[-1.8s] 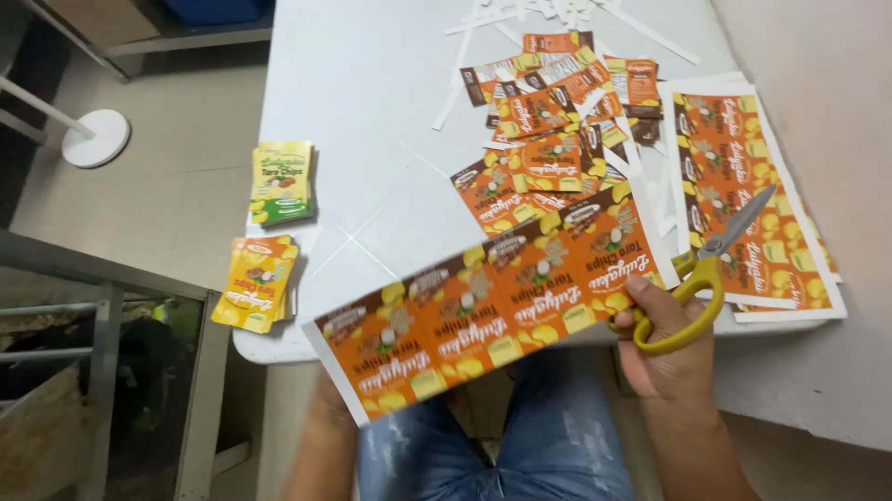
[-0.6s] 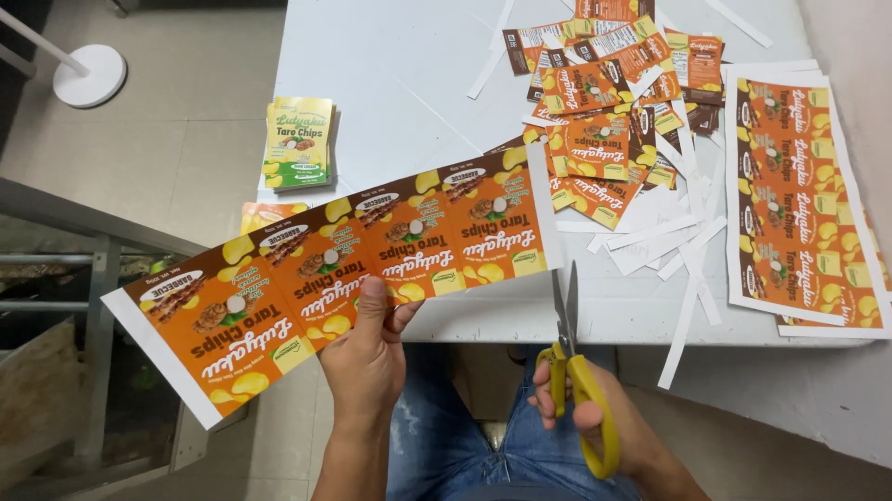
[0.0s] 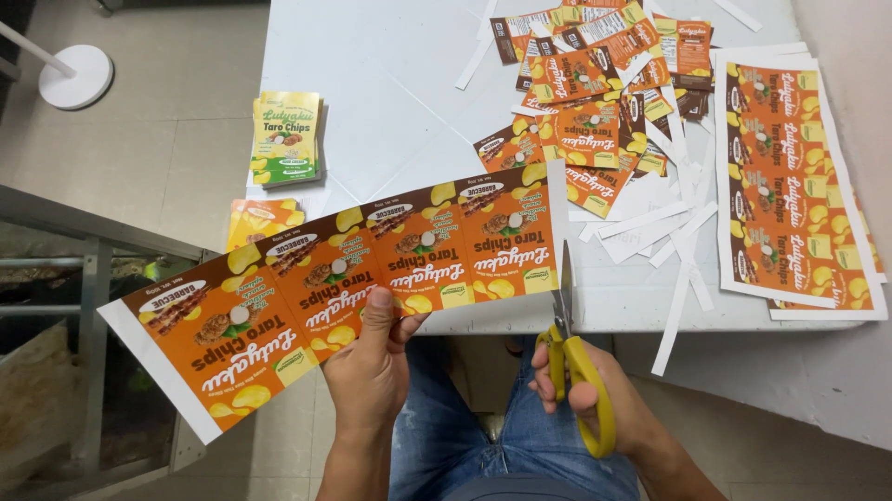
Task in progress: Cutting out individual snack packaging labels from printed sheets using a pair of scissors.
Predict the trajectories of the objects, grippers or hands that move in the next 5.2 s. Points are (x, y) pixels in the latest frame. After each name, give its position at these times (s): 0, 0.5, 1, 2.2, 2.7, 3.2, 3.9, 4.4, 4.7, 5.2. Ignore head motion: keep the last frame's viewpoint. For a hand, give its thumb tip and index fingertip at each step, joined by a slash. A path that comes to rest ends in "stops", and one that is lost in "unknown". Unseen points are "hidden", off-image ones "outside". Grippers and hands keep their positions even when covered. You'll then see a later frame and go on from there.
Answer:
yellow-handled scissors: (567, 341) (566, 343) (565, 342) (562, 338) (572, 341) (570, 340) (581, 342) (582, 340) (586, 339) (571, 354)
orange taro chips label sheet: (348, 278) (349, 279) (349, 278) (352, 280) (372, 298) (373, 298) (387, 315) (389, 316) (399, 311) (378, 261)
left hand: (381, 295)/(350, 274) (381, 298)/(344, 275) (381, 298)/(340, 275) (381, 299)/(349, 279) (396, 320)/(369, 297) (397, 321)/(366, 296) (407, 330)/(376, 307) (411, 334)/(377, 306) (418, 332)/(392, 308) (401, 281)/(381, 262)
right hand: (595, 399)/(533, 367) (595, 400)/(533, 370) (591, 401)/(534, 371) (547, 375)/(542, 379) (590, 390)/(541, 372) (572, 382)/(545, 373) (592, 383)/(546, 371) (578, 378)/(551, 370) (583, 375)/(554, 367) (598, 407)/(536, 388)

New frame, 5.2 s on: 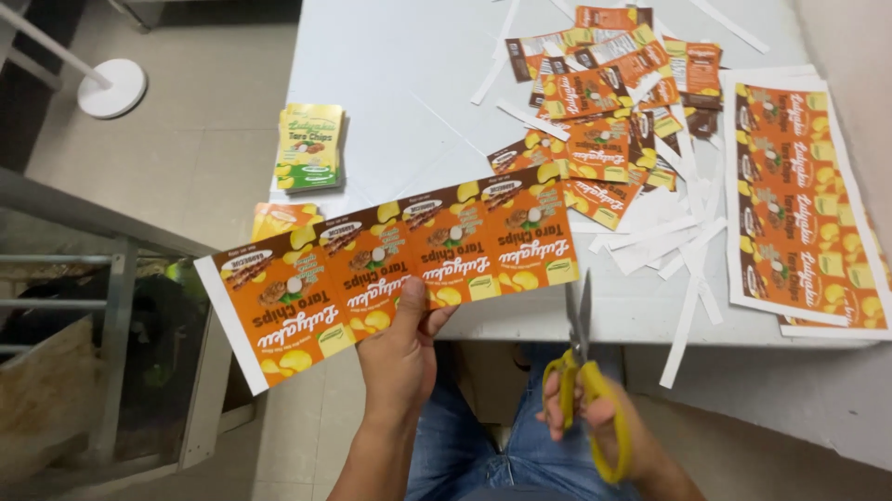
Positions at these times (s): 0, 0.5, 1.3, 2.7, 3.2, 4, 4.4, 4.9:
yellow-handled scissors: (580, 362) (553, 366) (602, 346) (575, 361) (552, 357) stops
orange taro chips label sheet: (394, 264) (407, 257) (415, 299) (394, 277) (433, 268) stops
left hand: (416, 284)/(397, 266) (427, 278)/(422, 269) (432, 316)/(432, 313) (418, 292)/(415, 326) (462, 285)/(447, 350) (465, 288)/(472, 333) (466, 292)/(451, 351) (462, 289)/(472, 291)
right hand: (605, 413)/(544, 395) (576, 418)/(523, 398) (608, 371)/(560, 361) (604, 416)/(538, 388) (570, 410)/(521, 380) (569, 405)/(520, 377) (563, 404)/(526, 384) (554, 406)/(530, 389)

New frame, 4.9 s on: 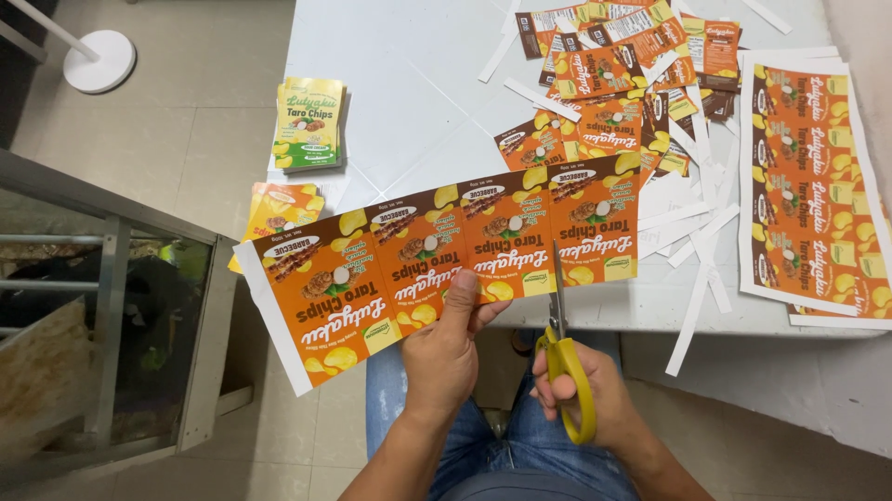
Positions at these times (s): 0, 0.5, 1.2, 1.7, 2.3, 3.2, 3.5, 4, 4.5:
yellow-handled scissors: (559, 340) (568, 340) (576, 339) (583, 339) (581, 332) (606, 291) (548, 363) (549, 344) (548, 342)
orange taro chips label sheet: (443, 252) (455, 265) (473, 276) (445, 293) (439, 295) (439, 257) (454, 232) (478, 247) (477, 246)
single orange taro chips label: hidden hidden hidden (621, 264) (618, 261) (608, 71) stops
left hand: (469, 273)/(478, 275) (478, 285)/(489, 314) (489, 293)/(510, 314) (492, 306)/(515, 321) (494, 305)/(516, 322) (456, 272)/(471, 289) (470, 252)/(481, 268) (493, 265)/(519, 299) (492, 268)/(505, 268)
right hand: (561, 392)/(535, 374) (580, 391)/(536, 371) (564, 381)/(544, 366) (591, 379)/(544, 364) (582, 367)/(545, 358) (604, 341)/(565, 324) (569, 426)/(520, 387) (570, 402)/(523, 374) (562, 398)/(525, 374)

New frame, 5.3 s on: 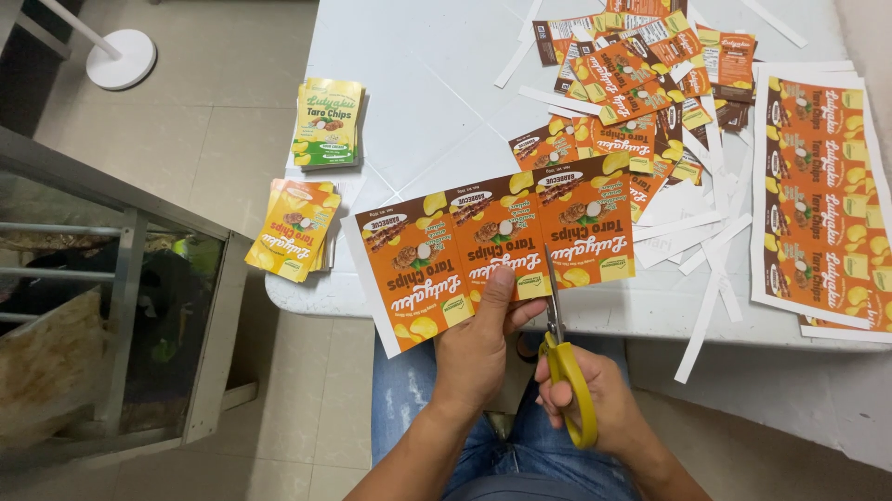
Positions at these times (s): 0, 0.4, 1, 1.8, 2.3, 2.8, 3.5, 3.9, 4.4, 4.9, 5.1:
yellow-handled scissors: (559, 342) (566, 344) (572, 342) (577, 340) (580, 332) (583, 296) (570, 365) (562, 344) stops
orange taro chips label sheet: (495, 246) (508, 262) (521, 271) (488, 295) (490, 290) (486, 277) (498, 195) (538, 219) stops
single orange taro chips label: hidden hidden hidden (622, 265) (621, 261) (609, 159) (625, 137) stops
left hand: (506, 268)/(515, 266) (519, 283)/(547, 320) (526, 297)/(518, 369) (534, 310)/(547, 373) (535, 307)/(550, 372) (529, 292)/(528, 290) (468, 250)/(471, 236) (504, 268)/(514, 260) stops
right hand: (549, 387)/(541, 381) (570, 388)/(539, 375) (577, 387)/(540, 374) (582, 383)/(546, 370) (579, 365)/(549, 360) (575, 321)/(551, 330) (590, 429)/(538, 389) (578, 396)/(536, 375) (583, 397)/(533, 374) (564, 389)/(537, 376) (561, 386)/(539, 377)

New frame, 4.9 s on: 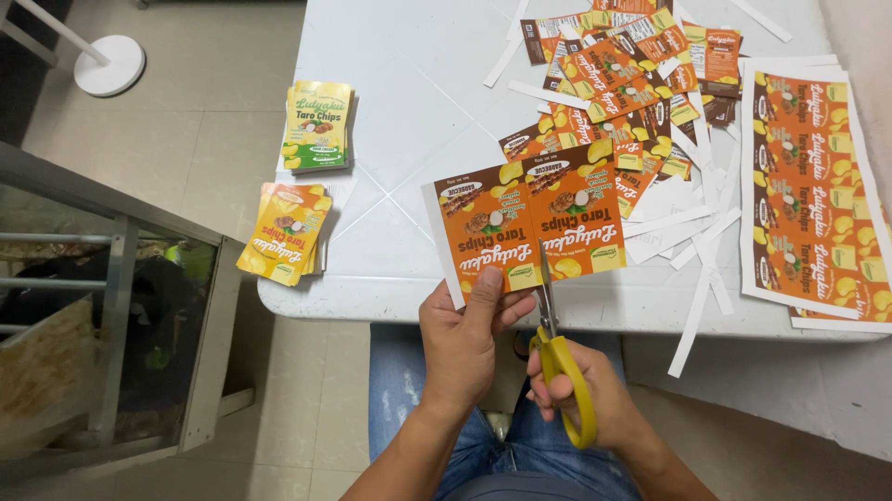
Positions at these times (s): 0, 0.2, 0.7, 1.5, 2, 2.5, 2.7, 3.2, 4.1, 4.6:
yellow-handled scissors: (553, 340) (553, 339) (556, 340) (562, 338) (570, 339) (566, 336) (570, 335) (573, 299) (620, 285) (565, 347)
orange taro chips label sheet: (527, 220) (527, 219) (532, 232) (545, 249) (515, 277) (512, 276) (516, 283) (521, 266) (538, 261) (504, 229)
single orange taro chips label: hidden hidden hidden hidden (601, 261) (594, 260) (598, 264) (606, 186) (622, 136) (622, 136)
left hand: (493, 271)/(504, 259) (494, 270)/(504, 259) (499, 277)/(511, 269) (510, 295)/(524, 290) (520, 314)/(534, 325) (515, 314)/(530, 320) (523, 318)/(539, 332) (526, 296)/(542, 312) (532, 293)/(538, 302) (501, 266)/(510, 254)
right hand: (557, 386)/(531, 374) (555, 382)/(533, 375) (565, 385)/(531, 375) (559, 375)/(541, 372) (578, 378)/(537, 366) (566, 378)/(540, 368) (574, 372)/(538, 365) (555, 335)/(549, 339) (563, 321)/(562, 338) (588, 400)/(540, 378)

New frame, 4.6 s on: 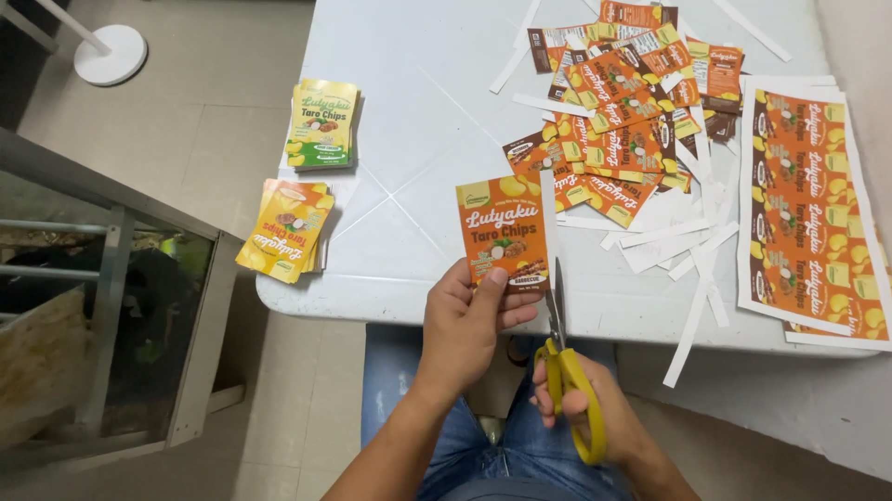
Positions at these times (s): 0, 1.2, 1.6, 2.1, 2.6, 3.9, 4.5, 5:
yellow-handled scissors: (562, 352) (559, 350) (557, 349) (557, 348) (564, 347) (570, 349) (577, 346) (570, 321)
orange taro chips label sheet: (506, 232) (503, 238) (502, 238) (503, 238) (517, 262) (527, 282) (531, 299) (521, 293)
left hand: (502, 269)/(511, 258) (500, 277)/(511, 263) (498, 278)/(510, 263) (501, 278)/(512, 263) (511, 297)/(525, 291) (520, 315)/(535, 319) (522, 331)/(537, 338) (515, 324)/(529, 327)
right hand: (584, 405)/(536, 382) (581, 401)/(531, 382) (572, 399)/(532, 381) (560, 395)/(538, 385) (570, 392)/(534, 381) (559, 379)/(535, 368) (571, 381)/(537, 374) (555, 351)/(527, 353)

